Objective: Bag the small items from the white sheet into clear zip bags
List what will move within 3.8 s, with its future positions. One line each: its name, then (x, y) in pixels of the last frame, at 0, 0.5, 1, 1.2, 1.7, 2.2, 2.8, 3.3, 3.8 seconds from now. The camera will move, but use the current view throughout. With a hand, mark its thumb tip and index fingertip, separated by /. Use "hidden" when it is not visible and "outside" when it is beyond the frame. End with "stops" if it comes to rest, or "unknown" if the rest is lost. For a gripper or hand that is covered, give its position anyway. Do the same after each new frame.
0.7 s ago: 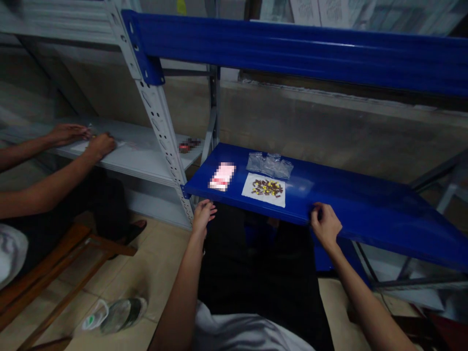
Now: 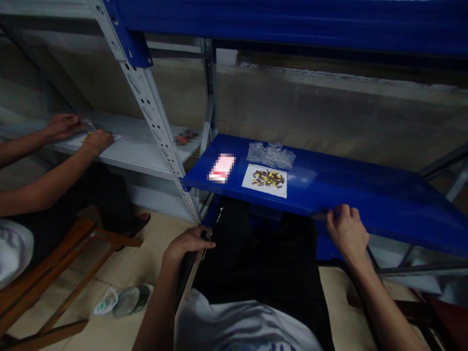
clear zip bag: hidden hidden hidden hidden hidden hidden (285, 172) (279, 187) (278, 184)
left hand: (212, 236)/(207, 228) (222, 232)/(221, 221) (221, 218)/(218, 215) (230, 203)/(230, 203) (270, 151)/(266, 147) (269, 154)/(267, 149) (279, 172)/(282, 165) (270, 186)/(273, 177) (283, 187)/(281, 171)
right hand: (326, 215)/(332, 214) (346, 267)/(347, 271) (340, 257)/(343, 256) (338, 245)/(339, 245) (291, 158)/(291, 154) (280, 159)/(281, 154) (295, 159)/(295, 157) (291, 177)/(294, 178) (282, 176)/(283, 182)

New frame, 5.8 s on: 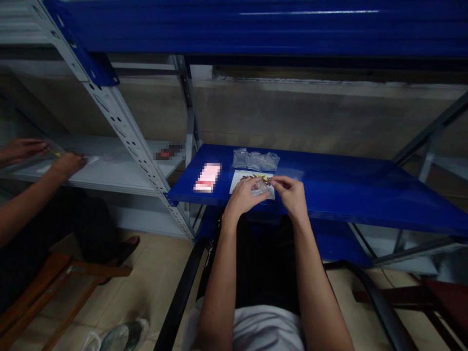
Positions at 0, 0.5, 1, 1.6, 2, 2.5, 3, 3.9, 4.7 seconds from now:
clear zip bag: (260, 189) (260, 189) (251, 187) (247, 186) (252, 187) (250, 187) (246, 184) (249, 186) (249, 188)
left hand: (268, 194)/(265, 179) (270, 196)/(269, 180) (261, 193)/(257, 178) (256, 191)/(251, 178) (261, 192)/(259, 178) (260, 192)/(256, 180) (258, 188)/(252, 178) (260, 193)/(256, 181) (260, 192)/(255, 180)
right hand: (271, 181)/(269, 181) (266, 184)/(267, 185) (270, 182)/(268, 180) (268, 184)/(264, 184) (264, 180)/(261, 184) (268, 181)/(265, 180) (266, 188)/(263, 185) (264, 179)/(261, 182) (265, 189)/(261, 188)

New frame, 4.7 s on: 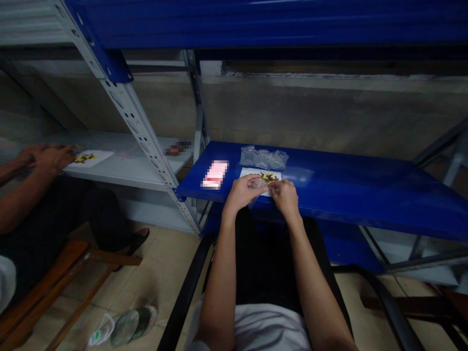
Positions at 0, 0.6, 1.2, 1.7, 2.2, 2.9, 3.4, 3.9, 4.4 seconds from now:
left hand: (268, 190)/(263, 178) (267, 189)/(262, 178) (270, 193)/(269, 181) (267, 190)/(263, 178) (266, 189)/(262, 178) (273, 194)/(271, 181) (270, 192)/(266, 180) stops

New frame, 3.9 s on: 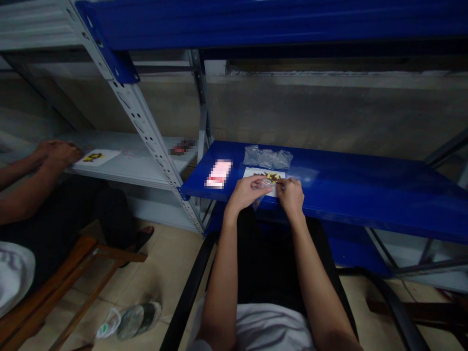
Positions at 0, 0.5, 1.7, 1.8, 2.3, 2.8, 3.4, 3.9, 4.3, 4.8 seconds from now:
clear zip bag: (262, 185) (261, 185) (264, 187) (264, 188) (264, 187) (264, 188) (268, 192) (270, 191) (274, 188) (277, 188)
left hand: (272, 191)/(268, 178) (272, 190)/(268, 178) (276, 193)/(273, 180) (276, 193)/(273, 180) (274, 191)/(272, 178) (275, 191)/(272, 178) (270, 185)/(268, 176) (270, 183)/(268, 180) (269, 178)/(268, 179) (273, 177)/(270, 182)
right hand: (279, 185)/(276, 183) (281, 186)/(276, 185) (274, 184)/(268, 183) (274, 184)/(268, 184) (271, 184)/(271, 188) (270, 186)/(271, 192) (276, 182)/(276, 181) (278, 182)/(282, 180) (280, 180)/(282, 176) (285, 177)/(285, 181)

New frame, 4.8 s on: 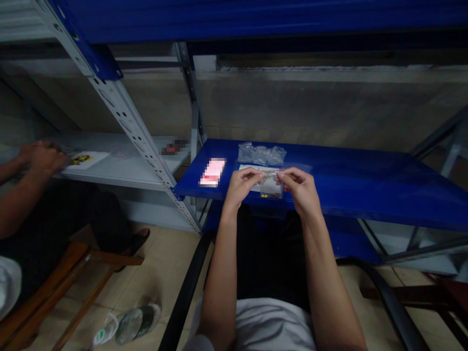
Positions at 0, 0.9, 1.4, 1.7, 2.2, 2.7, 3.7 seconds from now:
clear zip bag: (271, 184) (272, 185) (269, 188) (271, 187) (272, 190) (276, 189) (285, 192)
left hand: (266, 174)/(264, 179) (272, 175)/(269, 178) (270, 177)/(268, 179) (274, 179)/(272, 179) (274, 178)/(274, 179) (276, 175)/(275, 179) (290, 181)/(286, 183)
right hand: (278, 173)/(279, 178) (275, 174)/(276, 178) (271, 177)/(272, 180) (272, 178)/(273, 182) (278, 178)/(278, 181) (281, 186)/(281, 187) (289, 180)/(286, 188)

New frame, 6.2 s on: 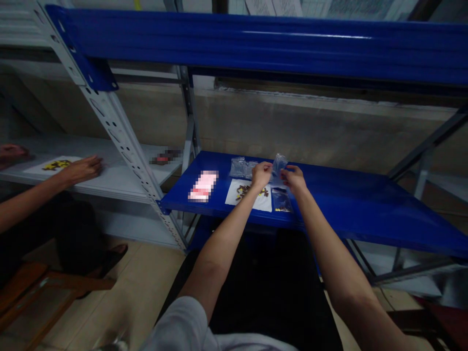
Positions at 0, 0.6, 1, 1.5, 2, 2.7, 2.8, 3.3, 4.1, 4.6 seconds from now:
clear zip bag: (279, 168) (276, 195) (261, 197) (255, 197) (253, 196) (249, 195) (248, 194) (234, 194) (238, 196) (248, 201)
left hand: (271, 169)/(273, 167) (272, 200)/(270, 193) (256, 194)/(254, 188) (244, 194)/(243, 185) (260, 202)/(256, 184) (258, 202)/(253, 187) (254, 201)/(250, 187) (241, 198)/(236, 185) (244, 201)/(240, 189) (253, 207)/(255, 193)
right hand: (281, 168)/(287, 165) (282, 191)/(287, 187) (272, 193)/(274, 197) (268, 192)/(269, 198) (256, 195)/(256, 201) (256, 194)/(254, 197) (258, 194)/(255, 194) (259, 202)/(253, 199) (261, 201)/(257, 201) (259, 197)/(257, 196)

